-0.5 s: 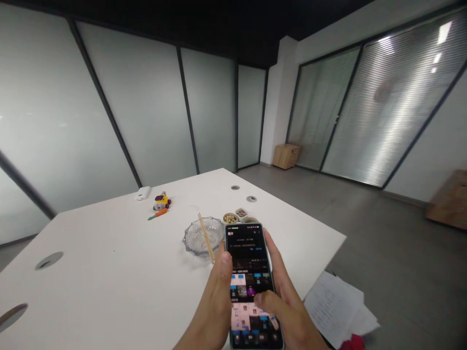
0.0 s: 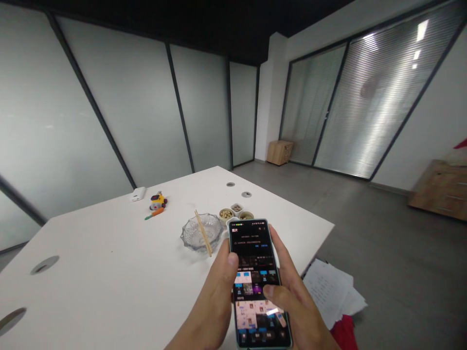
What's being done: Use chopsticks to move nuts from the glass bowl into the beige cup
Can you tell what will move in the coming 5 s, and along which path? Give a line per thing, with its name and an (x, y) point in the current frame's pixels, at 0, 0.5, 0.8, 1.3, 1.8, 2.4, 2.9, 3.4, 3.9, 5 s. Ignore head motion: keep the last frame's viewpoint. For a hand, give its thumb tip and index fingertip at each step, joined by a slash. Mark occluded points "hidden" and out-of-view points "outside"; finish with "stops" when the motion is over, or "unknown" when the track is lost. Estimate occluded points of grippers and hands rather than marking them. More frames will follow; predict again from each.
smartphone: (258, 282) (265, 292) (262, 299) (261, 297) (261, 299) (264, 299) (263, 300) (263, 301) (261, 301) (260, 304)
left hand: (236, 249)/(248, 230) (226, 244)/(227, 224) (235, 252)/(236, 232) (236, 252)/(238, 234) (237, 252)/(240, 233) (240, 251)/(241, 233) (231, 247)/(235, 234) (234, 250)/(237, 234) (237, 250)/(233, 229) (239, 249)/(231, 229)
right hand: (263, 281)/(267, 232) (272, 293)/(274, 238) (270, 300)/(270, 240) (257, 297)/(271, 240) (256, 295)/(273, 239) (267, 307)/(272, 243) (283, 278)/(271, 243) (283, 274)/(269, 242) (277, 348)/(263, 244) outside/(261, 243)

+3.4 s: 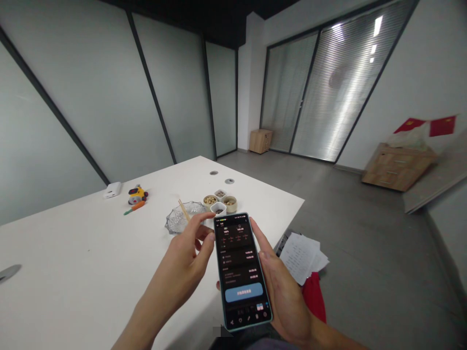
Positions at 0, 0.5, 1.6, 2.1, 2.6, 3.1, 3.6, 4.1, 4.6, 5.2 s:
smartphone: (242, 269) (240, 270) (238, 272) (236, 271) (236, 269) (236, 270) (236, 269) (239, 265) (242, 257) (234, 257)
left hand: (214, 231)/(217, 216) (217, 230)/(214, 213) (219, 229)/(211, 213) (218, 230)/(211, 213) (216, 228)/(210, 213) (217, 229)/(211, 214) (216, 230)/(211, 214) (217, 234)/(227, 220) (221, 234)/(230, 220) (221, 233)/(226, 214)
right hand: (257, 244)/(248, 221) (251, 301)/(243, 223) (258, 327)/(241, 223) outside/(244, 228) (248, 308)/(243, 227) (253, 343)/(245, 226) (245, 307)/(243, 227) (239, 267)/(246, 221) (242, 265)/(250, 219) (241, 311)/(250, 222)

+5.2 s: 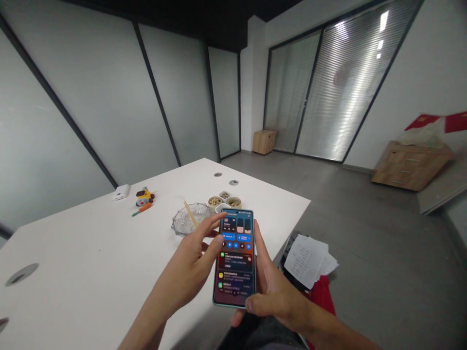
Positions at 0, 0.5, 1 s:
smartphone: (236, 258) (238, 257) (271, 242)
left hand: (223, 233)/(228, 215) (224, 233)/(228, 212) (234, 238)/(231, 218)
right hand: (242, 310)/(252, 223) (240, 289)/(252, 223) (274, 234)/(259, 214)

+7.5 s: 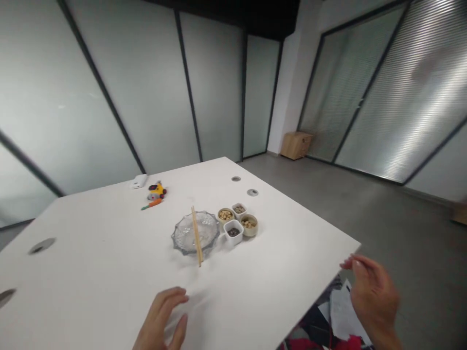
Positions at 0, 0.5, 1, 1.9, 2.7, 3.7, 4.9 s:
pair of wooden chopsticks: (197, 236) (197, 236) (194, 230) (276, 241) (246, 192) (167, 238) (282, 232)
glass bowl: (196, 235) (196, 235) (198, 232) hidden (156, 271) (135, 286) (135, 286)
beige cup: (226, 217) (226, 217) (226, 217) (226, 217) (228, 215) (127, 271) (136, 268)
white square cup: (233, 231) (233, 231) (233, 231) (233, 231) (233, 231) (233, 231) (237, 223)
right hand: (350, 259)/(346, 259) (216, 255)/(195, 250) (205, 252)/(197, 251) (259, 259)/(252, 263) (232, 222)/(228, 215) (154, 256)/(138, 246) (236, 230)/(238, 223)

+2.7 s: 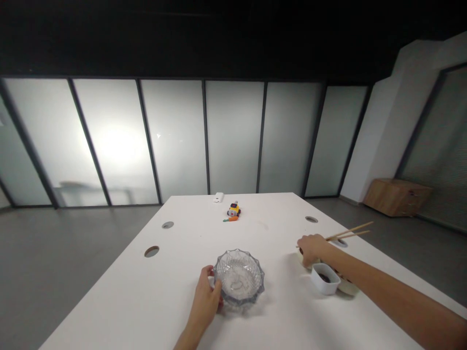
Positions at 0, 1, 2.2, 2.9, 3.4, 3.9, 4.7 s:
pair of wooden chopsticks: (337, 236) (266, 250) (406, 310) (380, 312) (346, 293) (270, 240) (321, 256)
beige cup: (305, 256) (217, 266) (221, 267) (207, 259) stops
white square cup: (325, 279) (325, 279) (319, 269) (311, 269) (293, 262) (246, 261) (273, 253)
left hand: (221, 276)/(214, 269) (229, 268)/(216, 254) (219, 273)/(223, 252) (219, 262)/(203, 244) stops
right hand: (310, 265)/(302, 255) (241, 263)/(231, 248) (317, 278)/(317, 270) (311, 274)/(308, 274) (292, 267)/(287, 251) (247, 255)/(241, 256) (270, 255)/(268, 243)

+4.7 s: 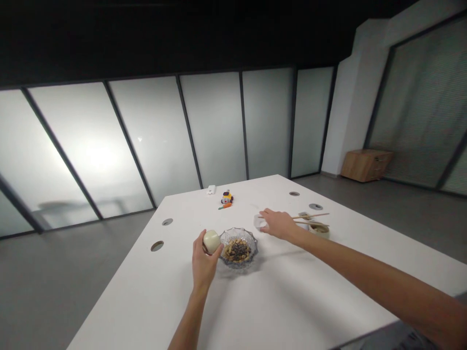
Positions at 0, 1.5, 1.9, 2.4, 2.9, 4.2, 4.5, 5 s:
pair of wooden chopsticks: (301, 219) (311, 210) (258, 210) (256, 210) (296, 204) (355, 240) (345, 240) (305, 214)
beige cup: (212, 241) (213, 241) (211, 241) (212, 240) (212, 241) (265, 240) (270, 246) (273, 245)
white square cup: (260, 222) (290, 232) stops
beige cup: (320, 230) (270, 215) (238, 228) (236, 228) (264, 212) (270, 219) stops
white square cup: (305, 218) (305, 218) (305, 218) (305, 218) hidden (305, 217) (302, 215) (269, 210)
left hand: (219, 243)/(206, 231) (222, 243)/(207, 231) (219, 243)/(205, 230) (219, 242)/(206, 230) (220, 243)/(206, 230) (272, 244)/(258, 229) (277, 249)/(263, 235) (282, 253)/(265, 236)
right hand: (262, 228)/(260, 219) (273, 224)/(267, 208) (238, 231)/(232, 232) (239, 232)/(231, 233) (263, 218)/(262, 207) (297, 225)/(302, 216) (297, 222)/(300, 216) (270, 218)/(264, 206)

